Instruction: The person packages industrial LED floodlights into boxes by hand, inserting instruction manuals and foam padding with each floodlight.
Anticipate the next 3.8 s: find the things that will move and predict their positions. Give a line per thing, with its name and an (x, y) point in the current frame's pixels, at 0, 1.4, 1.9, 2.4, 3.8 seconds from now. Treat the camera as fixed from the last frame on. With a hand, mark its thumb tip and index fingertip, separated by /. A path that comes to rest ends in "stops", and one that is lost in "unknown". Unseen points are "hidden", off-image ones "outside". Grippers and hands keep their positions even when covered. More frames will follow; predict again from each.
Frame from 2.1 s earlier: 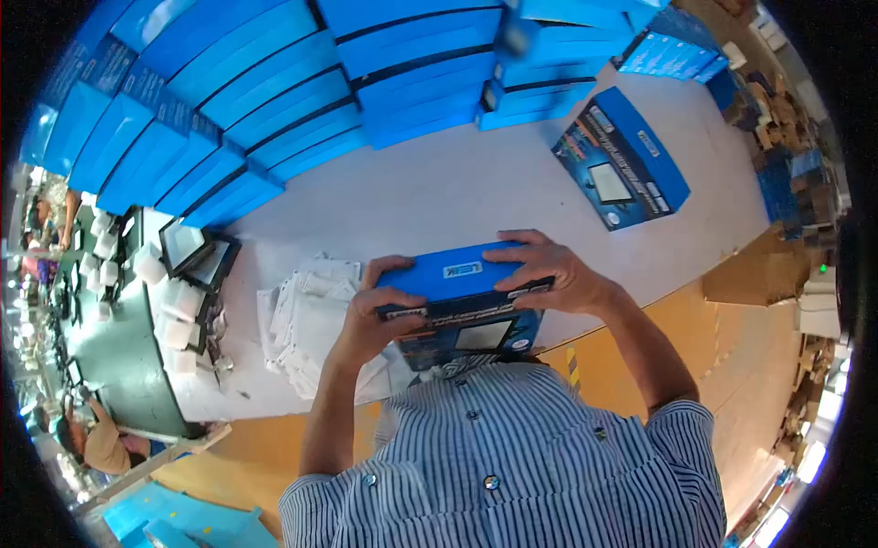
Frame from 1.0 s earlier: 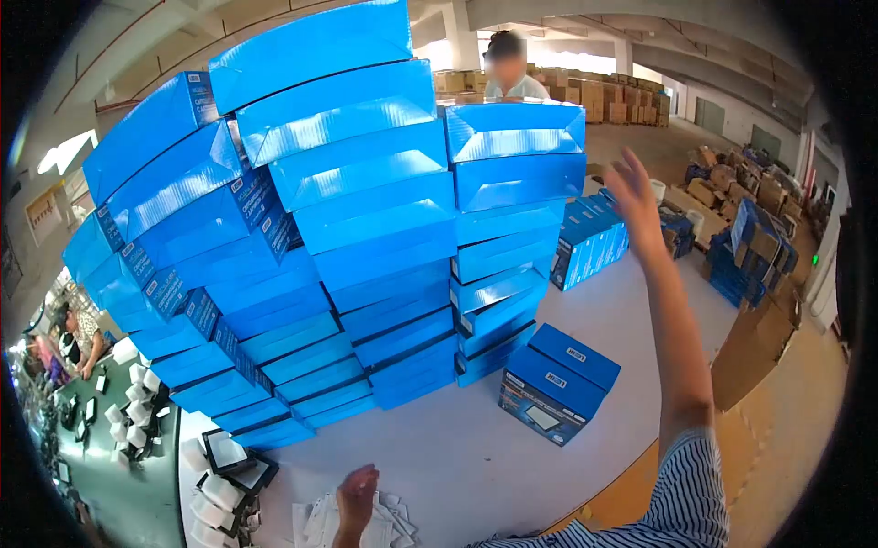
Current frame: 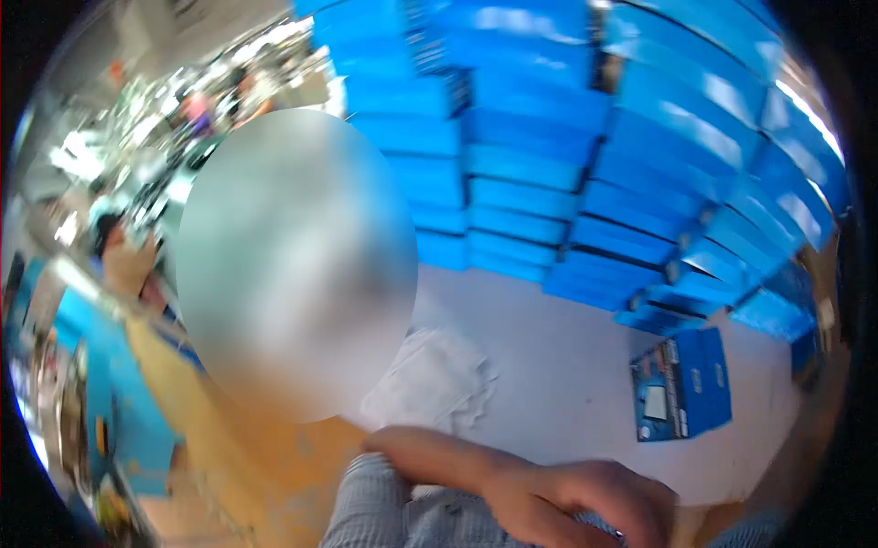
black LED floodlight with foam cap: (364, 236) (364, 236) (363, 225) (322, 225) (488, 440)
left hand: outside (324, 207)/(316, 222) (334, 204)/(333, 209) (293, 219)/(261, 201) (457, 392)/(453, 392)

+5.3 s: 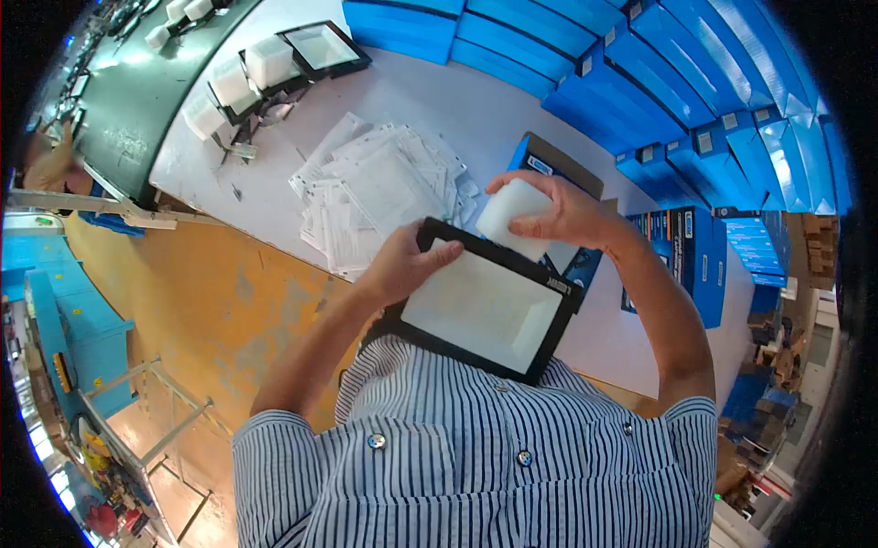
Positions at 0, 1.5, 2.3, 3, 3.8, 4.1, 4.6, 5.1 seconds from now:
blue floodlight box: (560, 219) (560, 219) (560, 219) (547, 240) (587, 277) (585, 285) (597, 290) (595, 296)
black LED floodlight with foam cap: (480, 301) (455, 321) (469, 322) (666, 231) (639, 253) (632, 261) (630, 271) (630, 284)
left hand: (462, 246)/(451, 242) (405, 212)/(434, 201) (385, 202)/(421, 202) (544, 143)/(516, 139) (553, 182)/(560, 164) (533, 209)/(552, 178) (560, 247)/(576, 194) (557, 271)/(584, 175)
right hand: (512, 238)/(491, 198) (539, 317)/(534, 283) (580, 367)/(528, 262) (733, 274)/(722, 238) (701, 272)/(682, 224) (697, 273)/(674, 233) (690, 280)/(663, 238) (690, 291)/(667, 251)

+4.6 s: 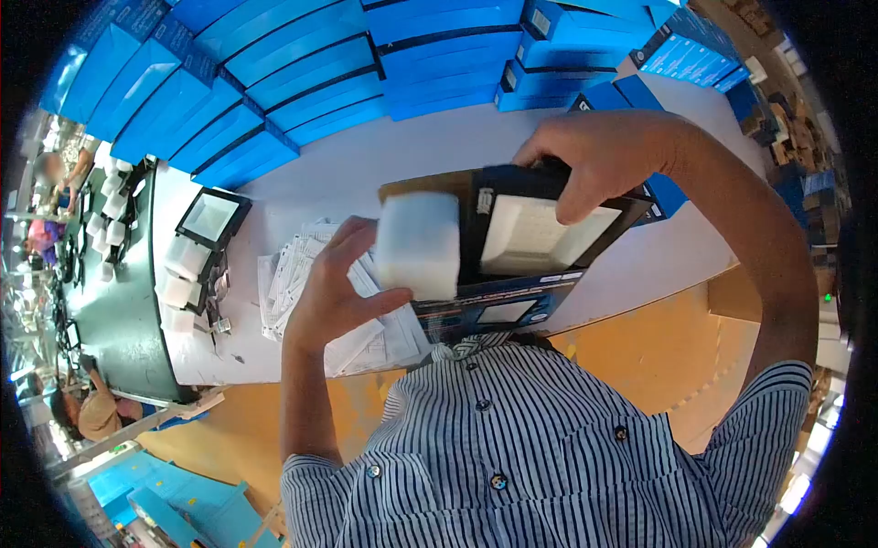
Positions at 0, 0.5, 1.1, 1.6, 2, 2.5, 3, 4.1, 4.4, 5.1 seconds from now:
blue floodlight box: (494, 290) (505, 291) (509, 293) (514, 277) (500, 269) (516, 277) (507, 291) (489, 271) (477, 260) (491, 232)
black LED floodlight with foam cap: (538, 230) (551, 239) (557, 248) (541, 265) (511, 282) (530, 282) (497, 300) (485, 279) (501, 265) (493, 266)
left hand: (412, 294)/(397, 234) (444, 300)/(400, 202) (448, 319)/(448, 242) (459, 328)/(459, 273) (454, 324)/(452, 279) (463, 334)/(434, 278) (464, 342)/(434, 268) (454, 322)/(422, 250) (435, 323)/(401, 265) (430, 330)/(406, 280)
right hand: (576, 218)/(529, 184) (589, 226)/(546, 192) (591, 233)/(555, 213) (578, 258)/(562, 250) (550, 281)/(526, 267) (638, 223)/(627, 204) (526, 293)/(516, 280) (509, 266)/(494, 249) (587, 226)/(559, 212) (558, 252)/(531, 214)

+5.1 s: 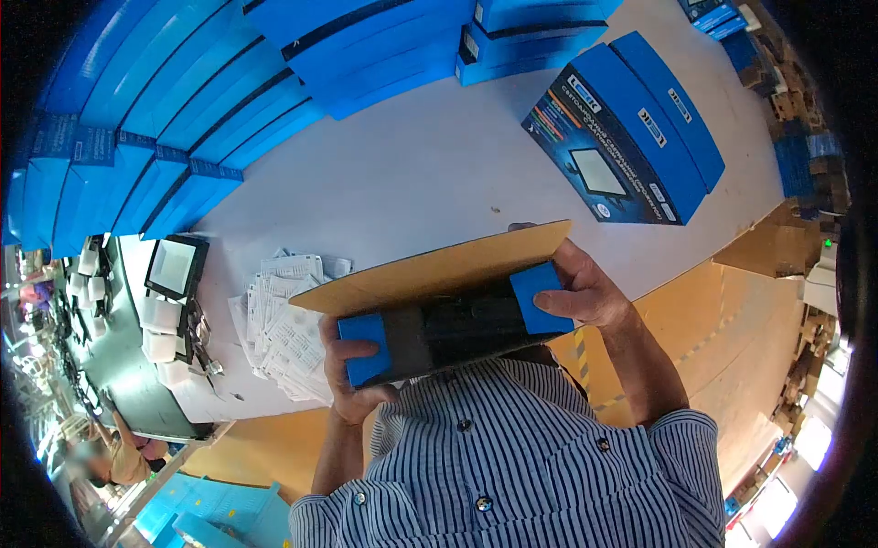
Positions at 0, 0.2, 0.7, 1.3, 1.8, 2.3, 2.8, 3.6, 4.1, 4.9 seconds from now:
blue floodlight box: (610, 141) (610, 141) (610, 141) (610, 141) (610, 141) (610, 141) (660, 134) (755, 129) hidden hidden
blue floodlight box: (675, 108) (675, 108) (675, 108) (675, 108) (675, 108) (675, 108) (712, 118) (799, 146) hidden hidden
blue floodlight box: (453, 315) (457, 328) (441, 282) (435, 293) (454, 302) (578, 173) (604, 158) (672, 129) stops
blue floodlight box: hidden hidden hidden hidden hidden hidden hidden hidden (543, 201) (413, 214)
left hand: (402, 404)/(368, 349) (400, 406)/(376, 356) (384, 317)/(309, 259) (380, 295)/(372, 259) (412, 345)/(407, 319) (539, 235)/(483, 179) (615, 185)/(549, 140) (552, 218)/(538, 200) (364, 315)/(372, 291) (176, 278)/(186, 295)
right hand: (546, 309)/(511, 240) (555, 312)/(521, 230) (533, 290)/(518, 252) (500, 270)/(473, 241) (527, 323)/(493, 287) (613, 255)/(623, 217) (712, 163)/(731, 139) unknown

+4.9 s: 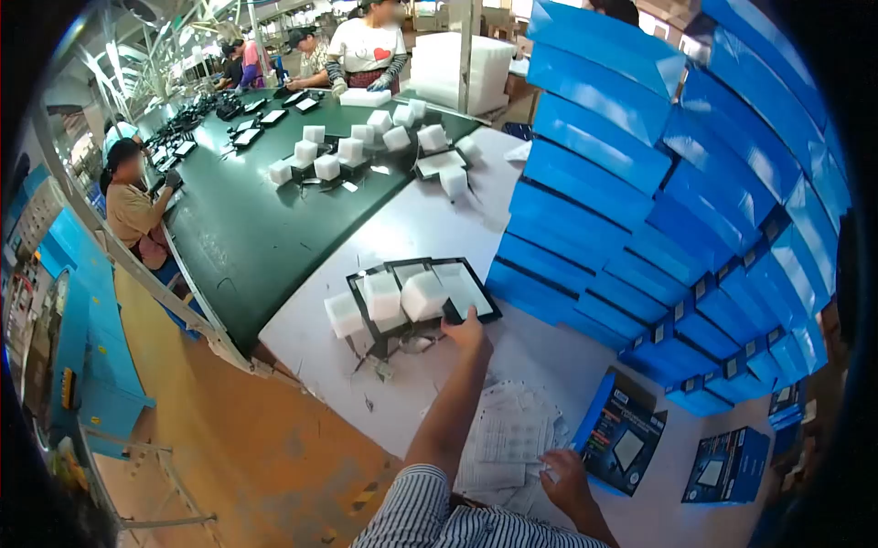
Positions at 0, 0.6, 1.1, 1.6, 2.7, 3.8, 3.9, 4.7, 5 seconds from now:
black LED floodlight with foam cap: (461, 290) (469, 321) (505, 377) stops
white paper instruction manual: (510, 436) (510, 436) (489, 443) (527, 451) (519, 439) (523, 437) (526, 439) (549, 420) (544, 430)
left hand: (471, 307)/(443, 314) (455, 352)/(438, 336) (463, 390)/(465, 371) (465, 380)/(454, 364) (495, 436)/(499, 439) (497, 432)/(507, 431) (498, 433)/(508, 433) (507, 432)/(495, 413) (555, 467)/(545, 442)
right hand: (542, 476)/(543, 462) (512, 454)/(528, 413) (512, 448)/(524, 411) (565, 440)/(567, 438) (554, 465)/(551, 458) (595, 439)/(590, 431) (590, 447)/(590, 435) (567, 432)/(574, 428) (549, 462)/(556, 452)

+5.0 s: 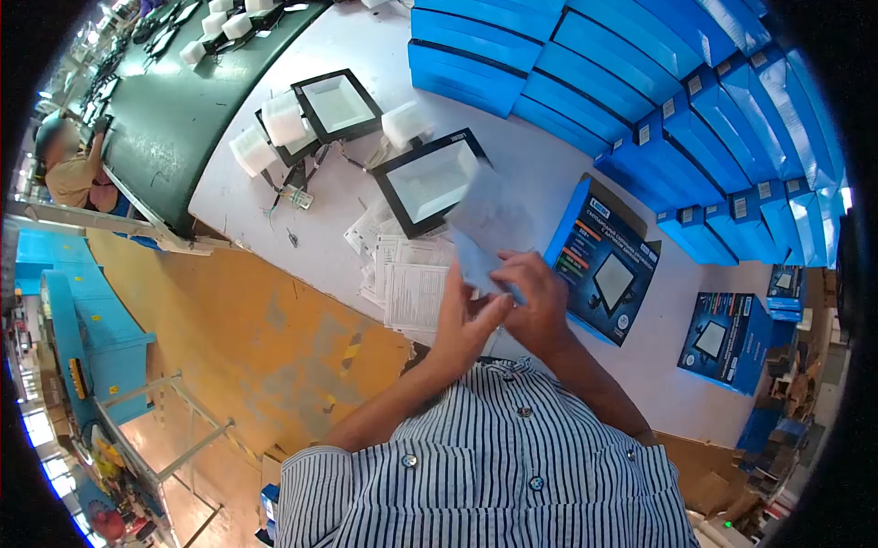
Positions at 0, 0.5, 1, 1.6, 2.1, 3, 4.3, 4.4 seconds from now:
white paper instruction manual: (487, 240) (490, 266) (482, 271) (500, 259) (499, 272) (482, 273) (491, 259) (493, 258)
left hand: (498, 293)/(485, 256) (463, 272)/(474, 272) (458, 270)/(469, 254) (513, 273)/(505, 282) (486, 262)/(492, 276) (495, 266)/(499, 281) (510, 263)/(508, 272) (511, 261)/(508, 270)
right hand: (493, 286)/(500, 271) (508, 281)/(521, 241) (531, 240)/(524, 206) (511, 281)/(515, 255) (504, 296)/(507, 271) (508, 281)/(503, 271) (517, 275)/(511, 265) (521, 272)/(512, 264)

